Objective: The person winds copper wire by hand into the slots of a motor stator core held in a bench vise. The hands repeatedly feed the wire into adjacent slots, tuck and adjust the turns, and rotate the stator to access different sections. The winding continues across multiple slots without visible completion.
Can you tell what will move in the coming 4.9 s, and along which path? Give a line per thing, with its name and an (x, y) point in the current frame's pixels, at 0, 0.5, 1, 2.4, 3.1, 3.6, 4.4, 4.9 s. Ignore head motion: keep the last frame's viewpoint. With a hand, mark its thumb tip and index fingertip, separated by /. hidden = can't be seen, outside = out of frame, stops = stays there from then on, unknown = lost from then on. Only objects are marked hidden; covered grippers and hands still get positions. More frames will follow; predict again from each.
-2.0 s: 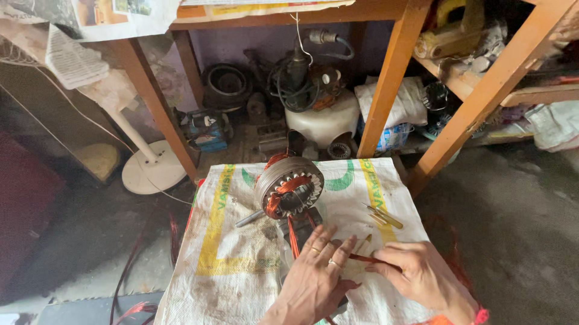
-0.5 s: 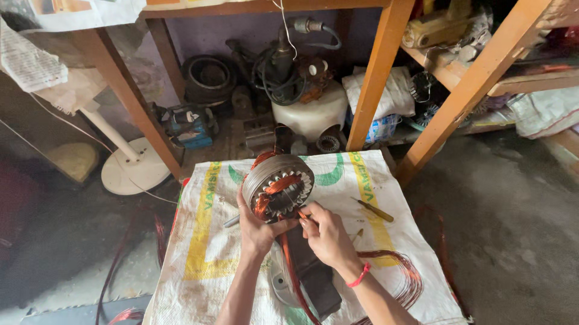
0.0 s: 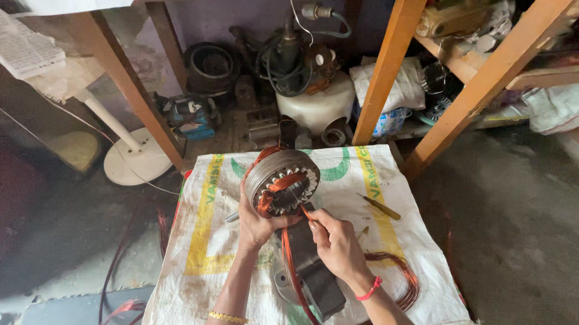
left hand: (299, 218)/(257, 165) (299, 216)/(268, 172) (297, 215)/(269, 175) (297, 216)/(270, 175) (298, 219)/(286, 192) (298, 220)/(290, 197) (263, 178)/(263, 174) (262, 169)/(269, 172)
right hand: (313, 223)/(308, 218) (314, 238)/(319, 221) (274, 258)/(292, 247) (292, 260)/(305, 248) (315, 225)/(313, 221) (319, 232)/(317, 224) stops

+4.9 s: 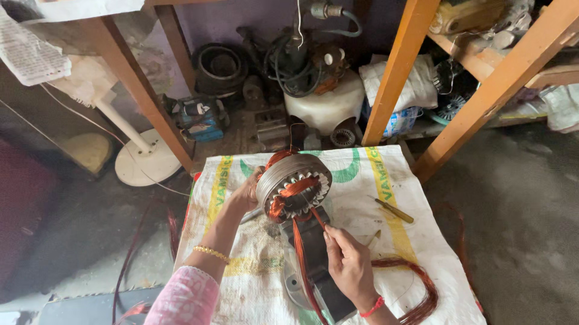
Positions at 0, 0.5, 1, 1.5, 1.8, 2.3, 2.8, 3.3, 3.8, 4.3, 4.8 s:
looped bundle of copper wire: (411, 265) (412, 274) (409, 269) (402, 260) (399, 261) (410, 268) (414, 270) (410, 273) (414, 270) (423, 279) (423, 275)
left hand: (270, 170)/(277, 174) (280, 186)/(283, 176) (281, 187)/(282, 171) (279, 185)/(282, 172) (280, 182)/(284, 172) (279, 179)/(286, 179) (281, 182)/(285, 175) (280, 181)/(285, 175) (279, 180)/(285, 175) (275, 178)/(284, 178) (276, 175)/(287, 169)
right hand: (328, 236)/(326, 227) (302, 223)/(301, 215) (301, 218)/(305, 212) (300, 216)/(295, 205) (299, 215)/(297, 207) (299, 217)/(298, 207) (302, 213)/(304, 202) (301, 214)/(313, 213) (301, 213)/(313, 215) (299, 216)/(309, 210) (304, 214)/(315, 210)

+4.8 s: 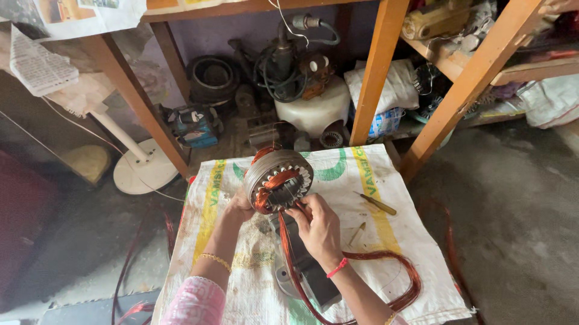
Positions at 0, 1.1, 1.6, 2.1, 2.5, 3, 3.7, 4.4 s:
looped bundle of copper wire: (398, 257) (399, 259) (394, 260) (391, 266) (390, 263) (384, 262) (381, 267) (385, 248)
left hand: (266, 174)/(276, 169) (257, 232)/(250, 222) (291, 252)/(282, 236) (265, 250)/(266, 241) (259, 183)/(257, 176) (268, 187)/(269, 177) (268, 180)/(272, 176) (270, 183)/(274, 177)
right hand: (290, 207)/(301, 203) (310, 219)/(307, 207) (311, 218)/(309, 208) (306, 218)/(305, 208) (286, 206)/(293, 204) (287, 206)/(293, 205) (283, 207)/(299, 207) (282, 208)/(299, 211)

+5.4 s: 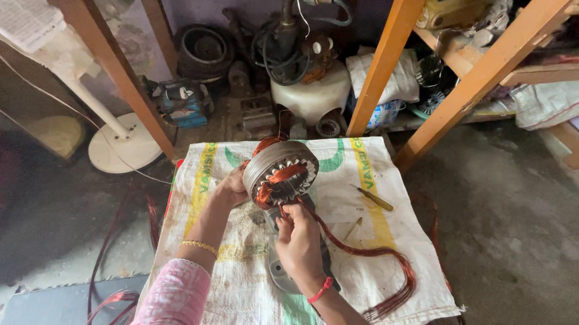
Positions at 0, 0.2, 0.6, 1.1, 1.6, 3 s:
looped bundle of copper wire: (394, 254) (395, 254) (391, 258) (395, 254) (394, 252) (407, 254)
left hand: (261, 169)/(267, 166) (263, 171)/(268, 167) (261, 170)/(268, 166) (261, 170)/(268, 166) (261, 174)/(268, 170) (257, 173)/(250, 167)
right hand: (280, 219)/(283, 210) (280, 219)/(281, 210) (279, 217)/(278, 209) (292, 206)/(301, 185) (291, 203)/(292, 194) (319, 215)/(315, 201)

